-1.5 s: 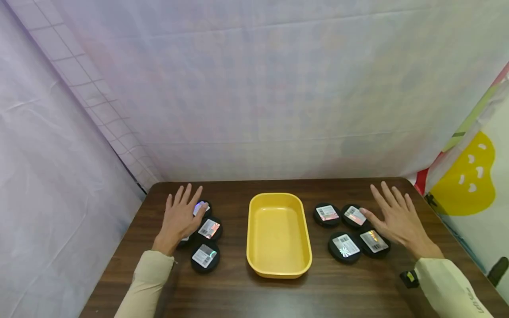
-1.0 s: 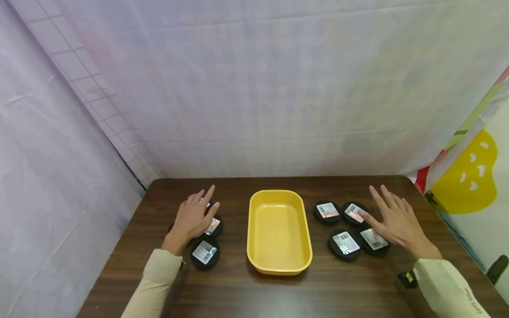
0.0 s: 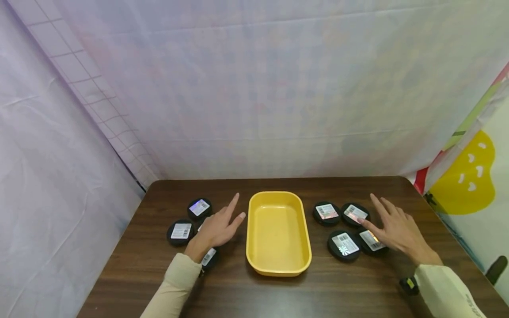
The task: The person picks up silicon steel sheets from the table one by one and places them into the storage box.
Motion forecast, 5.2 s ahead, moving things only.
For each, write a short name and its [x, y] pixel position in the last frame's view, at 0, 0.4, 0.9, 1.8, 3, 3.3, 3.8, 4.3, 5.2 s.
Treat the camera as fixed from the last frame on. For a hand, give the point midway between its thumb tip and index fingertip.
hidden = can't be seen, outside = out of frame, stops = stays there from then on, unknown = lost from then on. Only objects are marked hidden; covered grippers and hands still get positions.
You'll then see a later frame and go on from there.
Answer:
left hand: [249, 203] [255, 204] [260, 208] [263, 211] stops
right hand: [370, 205] [372, 206] [371, 207] [370, 207] [359, 210] [355, 208] [351, 207] [348, 207] [346, 209]

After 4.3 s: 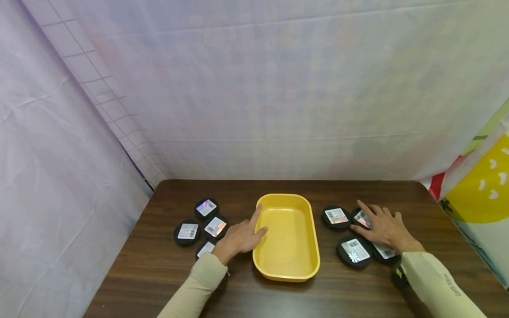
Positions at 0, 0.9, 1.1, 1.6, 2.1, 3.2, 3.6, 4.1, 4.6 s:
black round disc with label: [364, 219] [365, 219] [364, 218] [365, 217] [367, 215] [354, 207] [345, 205] [335, 203] [319, 202]
right hand: [359, 212] [356, 214] [357, 214] [358, 211] [359, 207] [345, 199] [337, 198] [327, 196] [312, 196]

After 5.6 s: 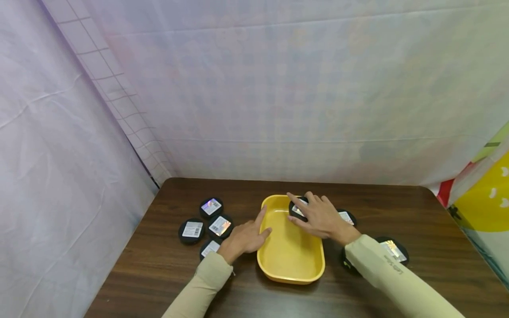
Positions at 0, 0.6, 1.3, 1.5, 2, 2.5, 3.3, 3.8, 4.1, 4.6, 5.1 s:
black round disc with label: [301, 209] [297, 214] [291, 219] [291, 219] [289, 218] [289, 219] [289, 218] [289, 221] stops
right hand: [294, 205] [291, 210] [286, 216] [286, 216] [284, 216] [284, 217] [284, 216] [285, 214] [286, 210] [292, 207] [300, 205]

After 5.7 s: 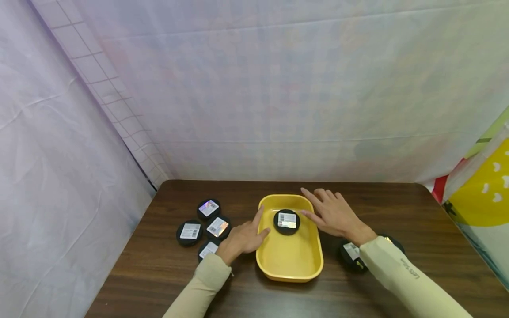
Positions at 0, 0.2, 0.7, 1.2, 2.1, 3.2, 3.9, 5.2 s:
right hand: [308, 200] [312, 199] [320, 198] [329, 198] [335, 204] [329, 210] [331, 210] [333, 204]

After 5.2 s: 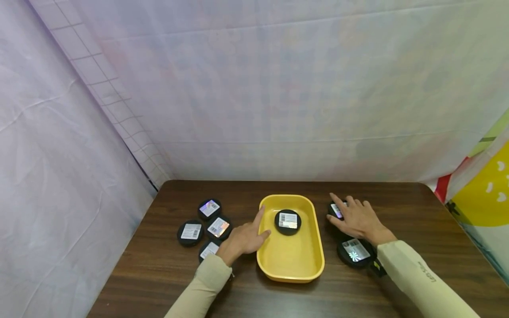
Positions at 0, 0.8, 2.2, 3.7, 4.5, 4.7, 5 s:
black round disc with label: [340, 212] [335, 208] [318, 203] [297, 206] [291, 209] [289, 211] [286, 212]
right hand: [334, 204] [329, 200] [314, 197] [293, 201] [286, 205] [284, 206] [281, 209]

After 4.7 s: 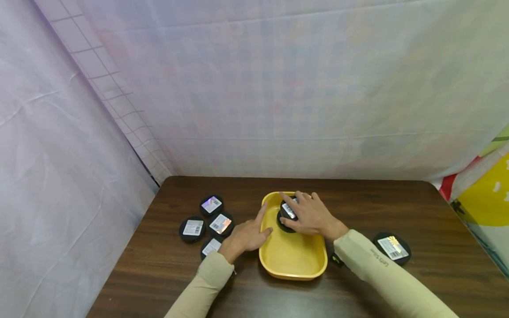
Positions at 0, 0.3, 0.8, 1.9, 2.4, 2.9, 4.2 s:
right hand: [287, 204] [284, 206] [282, 207] [281, 207] [286, 206] [295, 204] [341, 205]

